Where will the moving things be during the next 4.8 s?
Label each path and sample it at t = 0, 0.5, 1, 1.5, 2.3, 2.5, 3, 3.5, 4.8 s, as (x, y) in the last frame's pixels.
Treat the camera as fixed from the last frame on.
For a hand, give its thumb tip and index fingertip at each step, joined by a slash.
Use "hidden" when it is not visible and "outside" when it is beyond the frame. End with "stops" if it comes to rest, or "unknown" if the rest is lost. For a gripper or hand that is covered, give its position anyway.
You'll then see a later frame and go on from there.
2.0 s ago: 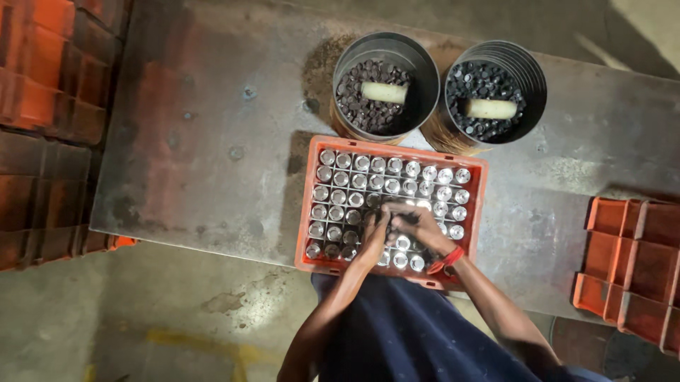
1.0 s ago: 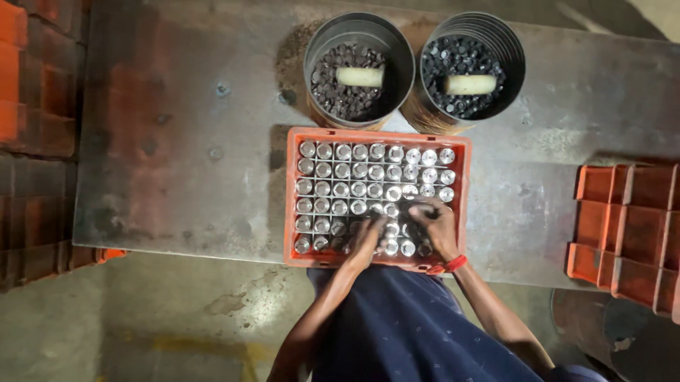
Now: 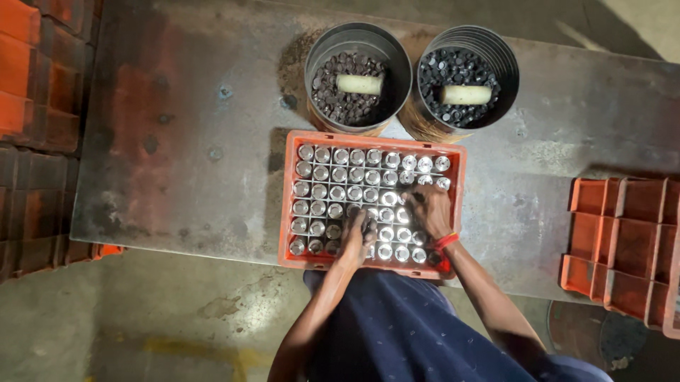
handful of small dark caps: (367, 226) (374, 216) (367, 219) (372, 221) (380, 231) (377, 232) (391, 230) (379, 235) (352, 222)
left hand: (363, 209)/(369, 214) (381, 207)/(381, 204) (372, 203)/(376, 209) (374, 204)/(382, 209) (386, 216)/(388, 212) (378, 218)/(379, 213) (401, 223)/(405, 221) (382, 216)/(390, 212) (353, 207)/(358, 208)
right hand: (403, 195)/(411, 191) (393, 212)/(392, 205) (405, 175)/(408, 170) (408, 177)/(407, 173) (419, 221)/(421, 215) (427, 224)/(428, 216) (412, 228)/(406, 218) (423, 192)/(424, 187) (343, 118)/(329, 104)

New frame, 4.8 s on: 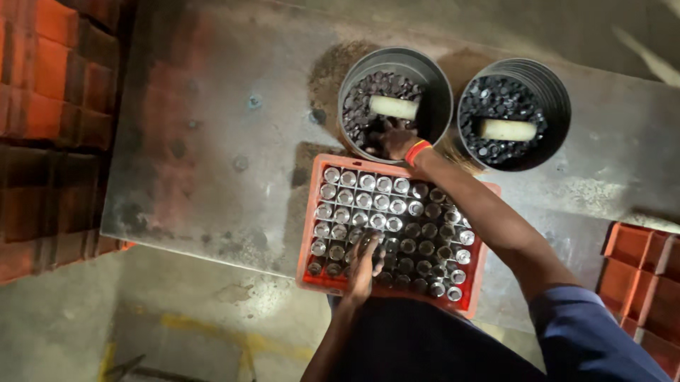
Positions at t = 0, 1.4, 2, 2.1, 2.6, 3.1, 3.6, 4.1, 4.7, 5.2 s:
handful of small dark caps: (373, 253) (400, 261) (401, 257) (412, 260) (405, 269) (415, 267) (415, 266) (405, 260) (403, 263) (394, 266)
left hand: (376, 238)/(380, 238) (399, 240)/(408, 242) (409, 250)/(414, 238) (418, 254)/(422, 243) (406, 252)/(413, 255) (427, 255)/(428, 254) (424, 253)/(432, 244) (406, 244)/(412, 247) (413, 250)/(419, 247) (390, 248)/(398, 249)
right hand: (373, 145)/(360, 128) (469, 211)/(470, 199) (442, 228)/(440, 226) (425, 256)/(421, 254) (465, 253)/(471, 250) (448, 261)/(451, 253) (465, 242)/(467, 235) (473, 223)/(479, 218) (468, 229)/(479, 217) (489, 201)/(493, 205)

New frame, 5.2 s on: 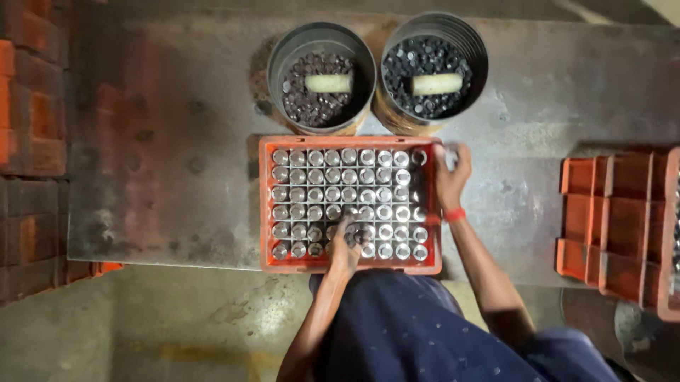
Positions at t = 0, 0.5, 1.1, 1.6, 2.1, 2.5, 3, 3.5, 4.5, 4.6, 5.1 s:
cream plastic cylinder: (328, 84) (328, 84) (322, 81) (360, 80) (432, 214) (434, 261) (441, 215) (454, 165) (410, 149) (399, 169) (405, 186)
left hand: (348, 217)/(357, 217) (380, 282)/(376, 274) (257, 255)/(252, 249) (270, 224)/(252, 217) (269, 224)/(248, 222) (265, 222)/(254, 222) stops
right hand: (427, 149)/(434, 154) (387, 219)/(381, 225) (305, 68)/(308, 50) (334, 70)/(348, 28) (421, 214)/(439, 183) (424, 265)/(432, 256) (428, 221)/(436, 212) (433, 176)/(444, 166) (382, 162)/(390, 141) (381, 175)/(387, 154) (387, 201)/(393, 185)

